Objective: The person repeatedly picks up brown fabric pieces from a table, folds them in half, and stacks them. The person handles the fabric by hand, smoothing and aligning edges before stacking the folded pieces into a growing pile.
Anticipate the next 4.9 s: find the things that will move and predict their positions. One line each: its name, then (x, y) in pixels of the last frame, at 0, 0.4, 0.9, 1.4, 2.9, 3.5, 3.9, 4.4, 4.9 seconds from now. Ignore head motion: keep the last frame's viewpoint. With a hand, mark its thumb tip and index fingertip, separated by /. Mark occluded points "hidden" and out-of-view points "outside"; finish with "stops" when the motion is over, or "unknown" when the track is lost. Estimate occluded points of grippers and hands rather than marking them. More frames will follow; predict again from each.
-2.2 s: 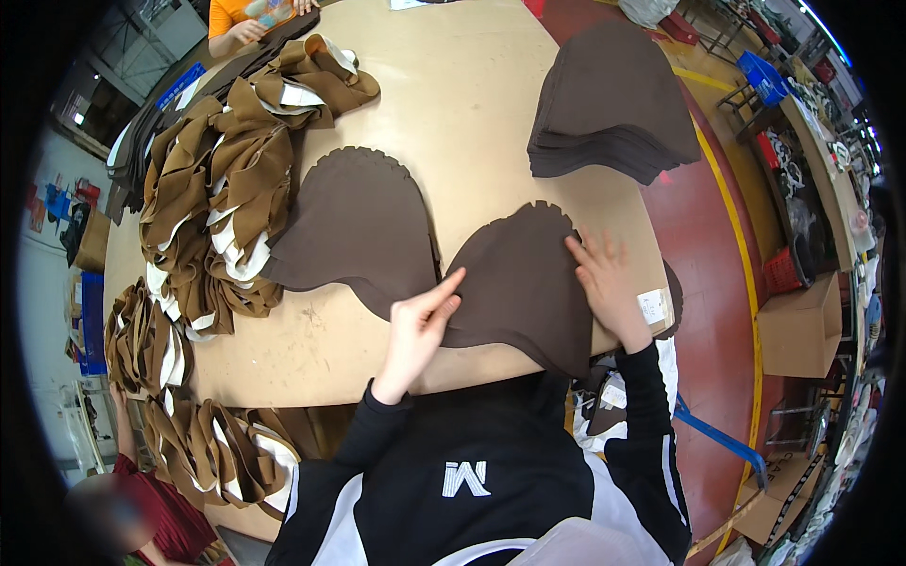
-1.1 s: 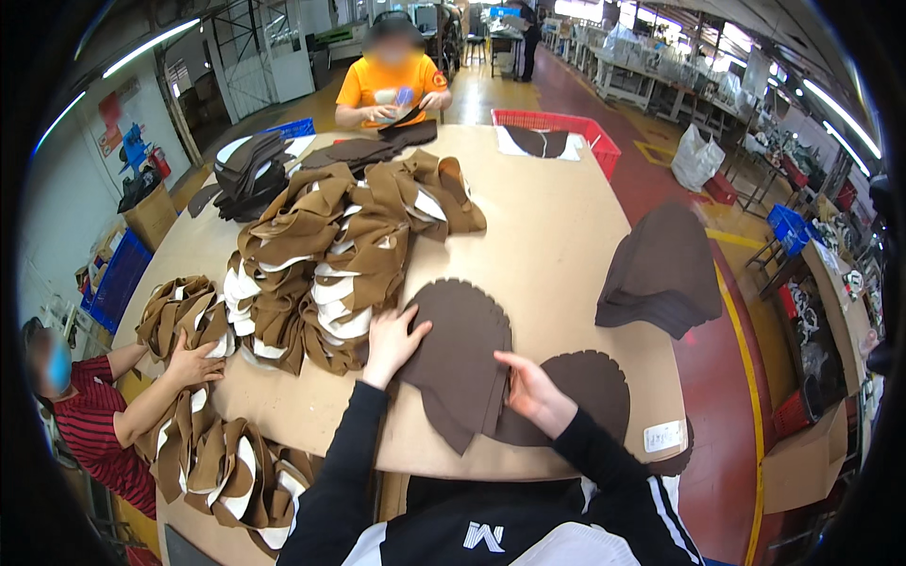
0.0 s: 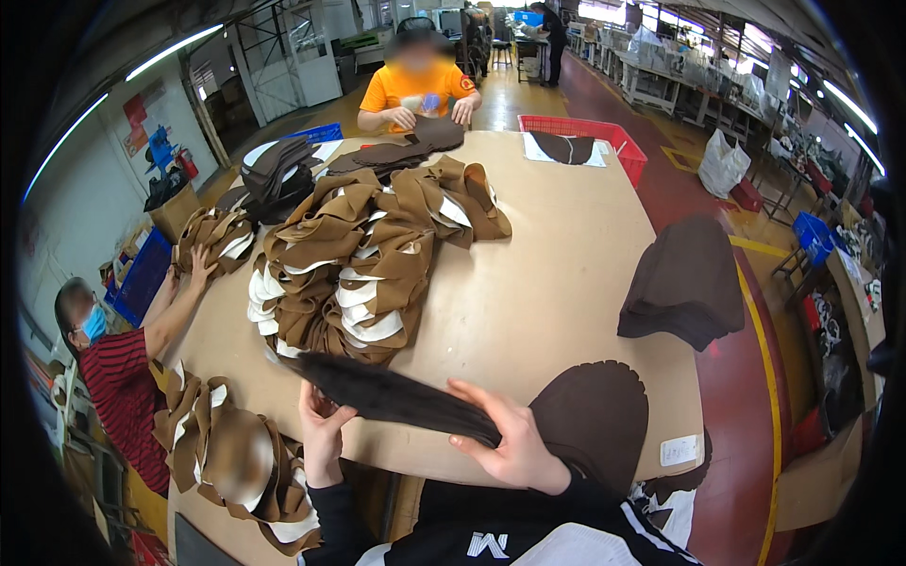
stack of dark brown fabric pieces: (399, 398) (427, 399) (410, 394) (404, 400) (598, 425) (607, 422) (603, 424) (600, 419) (591, 416)
thin stack of dark brown fabric pieces: (592, 422) (592, 422) (592, 422) (592, 422) (610, 481) (615, 474) (616, 477) (617, 474) hidden
bundle of dark brown fabric pieces: (687, 474) (687, 474) (687, 474) (687, 474) (703, 409) (739, 354) (674, 397) (677, 391) (681, 391)
left hand: (359, 405)/(322, 357) (396, 412)/(362, 366) (369, 417)/(336, 370) (367, 395)/(344, 358) (563, 455)/(576, 421) (575, 465)/(587, 426) (576, 468)/(586, 428) (558, 442)/(552, 399) (536, 438)/(525, 406)
right hand: (452, 441)/(458, 380) (462, 440)/(479, 384) (433, 427)/(473, 371) (432, 429)/(464, 377) (719, 476)/(717, 443) (773, 400)/(759, 379) (703, 406)/(697, 399) (719, 403)/(734, 388) (611, 463)/(634, 445)

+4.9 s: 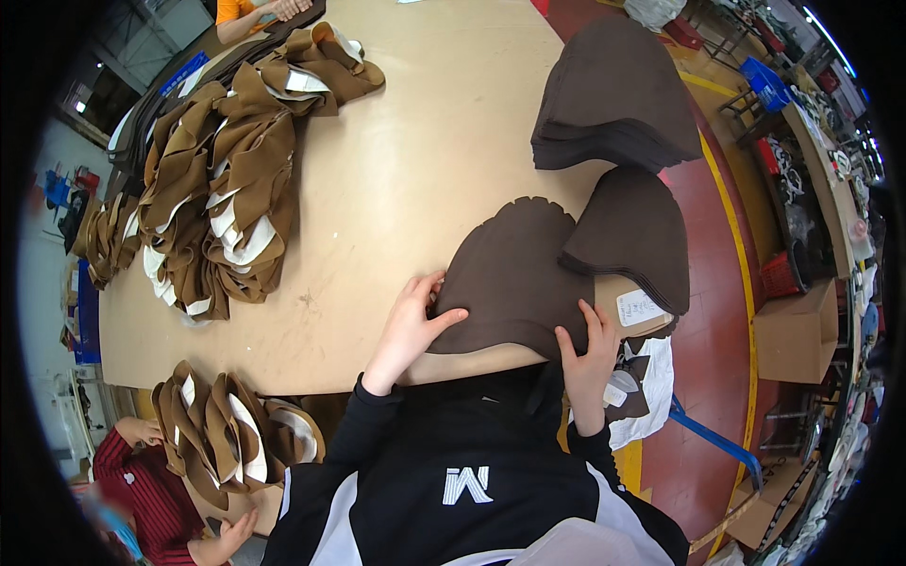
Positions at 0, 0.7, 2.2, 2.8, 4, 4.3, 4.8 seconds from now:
stack of dark brown fabric pieces: (517, 280) (460, 291) stops
dark brown fabric piece: hidden (474, 277) (358, 191) hidden hidden hidden hidden
dark brown fabric piece: hidden hidden (483, 285) (364, 189) (364, 189) (364, 189) hidden
dark brown fabric piece: hidden hidden hidden (468, 290) (480, 290) (475, 290) (362, 186)
left hand: (462, 313)/(442, 277) (398, 306)/(390, 291) (419, 302)/(407, 278) (330, 267)/(316, 251) (437, 307)/(421, 295) (424, 295)/(416, 290) (299, 203)/(289, 189)
right hand: (561, 329)/(584, 304) (466, 366)/(441, 317) (480, 304)/(484, 230) (476, 323)/(449, 299) (509, 295)/(494, 265) (511, 310)/(497, 276) (474, 361)/(451, 324)

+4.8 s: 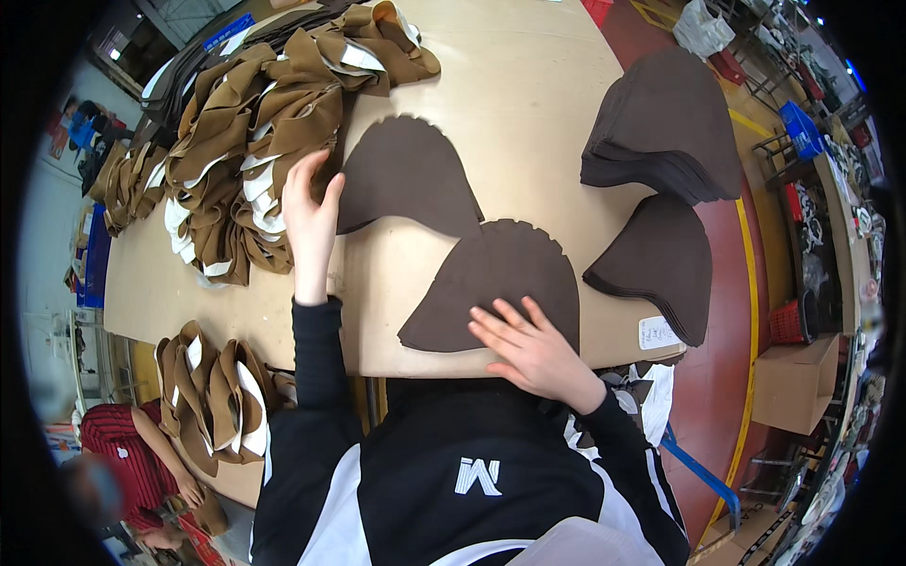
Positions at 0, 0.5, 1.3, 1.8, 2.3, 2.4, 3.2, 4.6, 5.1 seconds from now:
dark brown fabric piece: (503, 287) (501, 294) (432, 191) (389, 172) (389, 172) hidden hidden hidden hidden
dark brown fabric piece: hidden hidden hidden (504, 292) (481, 235) (410, 178) (397, 177) hidden hidden
dark brown fabric piece: hidden hidden hidden hidden hidden (493, 289) (501, 284) (394, 173) (394, 173)
dark brown fabric piece: hidden hidden hidden hidden hidden hidden hidden (501, 292) (484, 228)
left hand: (340, 181)/(331, 164) (452, 331)/(437, 300) (354, 224)/(348, 213) (452, 322)/(437, 287) (396, 255)/(398, 229) (340, 222)/(331, 195) (450, 325)/(428, 291) (448, 336)/(427, 300) (391, 241)/(384, 231)
right hand: (495, 362)/(478, 323) (510, 275)/(500, 236) (519, 354)/(502, 309) (519, 259)/(511, 219) (529, 319)/(526, 272) (507, 360)/(487, 323) (481, 344)/(454, 311) (523, 242)/(514, 205) (522, 351)/(502, 314)

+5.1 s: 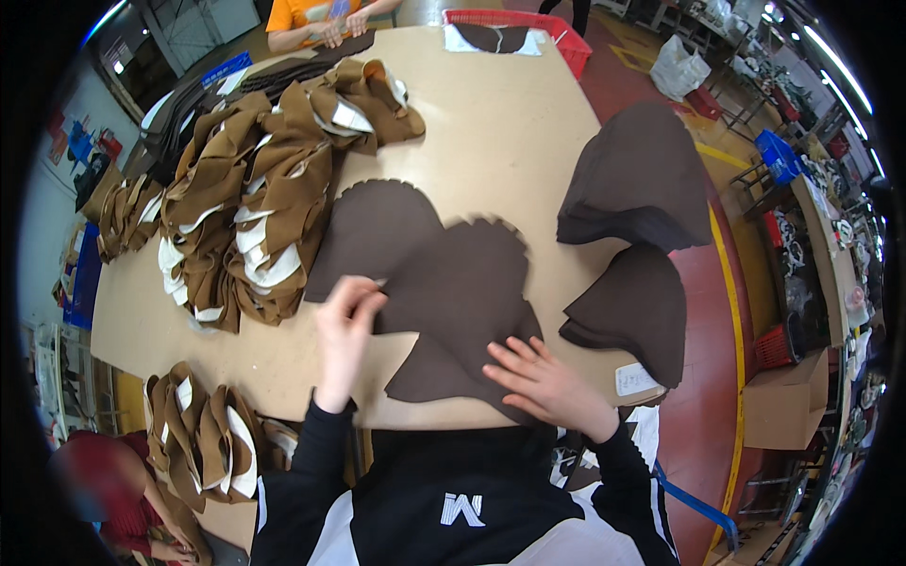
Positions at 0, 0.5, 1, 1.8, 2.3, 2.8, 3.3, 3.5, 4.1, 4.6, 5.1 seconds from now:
dark brown fabric piece: (464, 287) (382, 238) (382, 238) hidden hidden hidden hidden hidden hidden hidden hidden
dark brown fabric piece: hidden (480, 350) (476, 346) (384, 239) (384, 239) (384, 239) hidden hidden hidden hidden hidden
dark brown fabric piece: hidden hidden hidden (475, 350) (475, 350) (487, 329) (387, 239) (387, 239) hidden hidden hidden
dark brown fabric piece: hidden hidden hidden hidden hidden hidden (495, 344) (493, 341) (389, 238) stops
dark brown fabric piece: hidden hidden hidden hidden hidden hidden hidden hidden (493, 337) (489, 350) (428, 300)
left hand: (376, 301)/(370, 291) (428, 387)/(406, 352) (415, 364)/(401, 365) (380, 331)/(365, 305) (430, 385)/(419, 351) (399, 339)/(406, 321) (433, 370)/(417, 331) (434, 373)/(429, 340) (331, 295)/(318, 271) (441, 374)/(428, 344) (348, 316)/(344, 301)
right hand: (502, 403)/(482, 369) (492, 320)/(477, 291) (489, 371)/(472, 343) (486, 319)/(478, 287) (496, 381)/(486, 342) (497, 431)/(481, 396) (494, 313)/(482, 281) (505, 301)/(501, 264) (483, 394)/(470, 359) (493, 304)/(503, 267) (478, 393)/(460, 365)

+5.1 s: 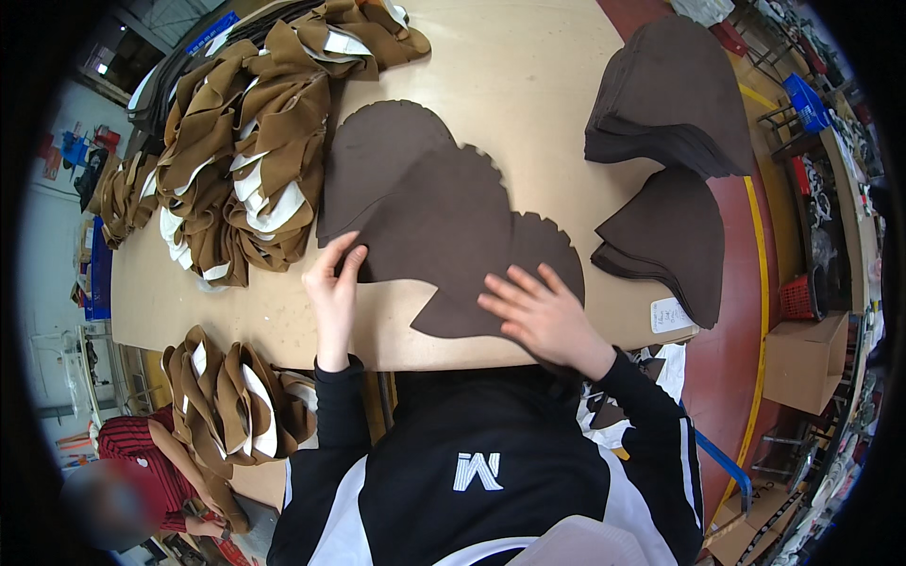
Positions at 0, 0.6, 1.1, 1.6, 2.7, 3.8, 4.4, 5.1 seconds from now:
stack of dark brown fabric pieces: (517, 290) hidden hidden hidden (502, 288) (382, 176) (429, 272) (504, 246)
dark brown fabric piece: (446, 226) (389, 162) (389, 162) (389, 162) hidden hidden hidden hidden
dark brown fabric piece: (517, 287) (478, 263) (496, 294) (489, 289) (392, 160) hidden hidden hidden
left hand: (359, 251)/(354, 235) (352, 316)/(340, 302) (419, 314)/(410, 292) (392, 316)/(384, 304) (457, 304)/(436, 260) (346, 234)/(325, 224) (376, 308)/(347, 281) (468, 258)/(420, 194)
right hand: (504, 327)/(485, 296) (556, 271)/(559, 240) (586, 285)/(577, 260) (558, 300)/(571, 250) (534, 260)/(534, 224) (436, 173)/(460, 137) (470, 282)/(465, 265) (532, 279)/(564, 220)

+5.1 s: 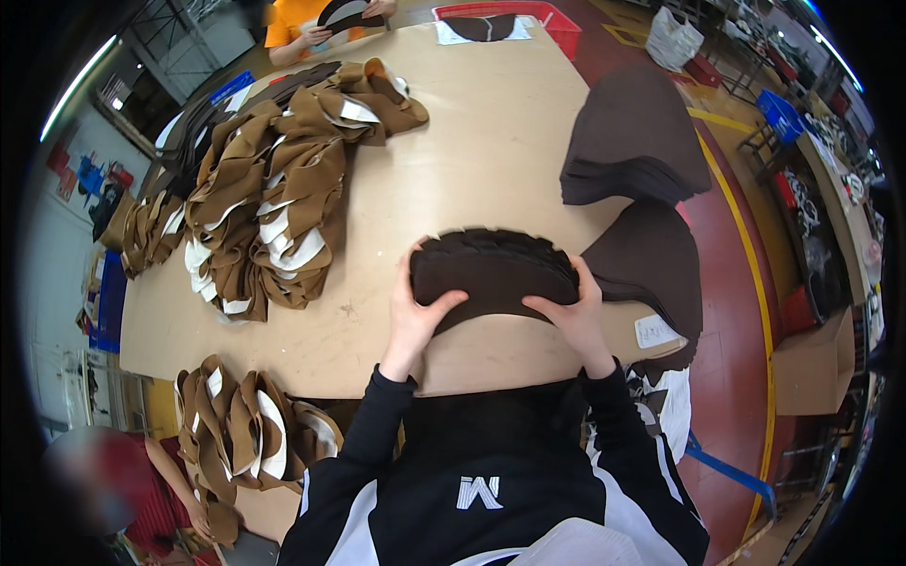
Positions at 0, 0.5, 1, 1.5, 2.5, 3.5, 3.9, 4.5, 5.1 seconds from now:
stack of dark brown fabric pieces: (494, 276) (474, 303) (468, 280) (473, 300) (467, 305) (461, 300) (475, 286) (483, 297) (476, 292)
small bunch of dark brown fabric pieces: hidden hidden hidden hidden hidden (478, 275) (492, 254) (670, 123) (639, 122)
left hand: (465, 293)/(422, 240) (459, 328)/(407, 229) (418, 303)/(393, 271) (442, 331)/(407, 274) (427, 325)/(414, 300) (425, 327)/(414, 309) (432, 324)/(420, 306) (442, 329)/(431, 310) (445, 331)/(399, 280)
right hand: (521, 307)/(545, 254) (485, 330)/(550, 238) (514, 315)/(539, 286) (491, 335)/(534, 277) (515, 329)/(529, 291) (519, 324)/(523, 310) (539, 279)/(538, 277) (770, 112)/(757, 101) (531, 316)/(535, 236)

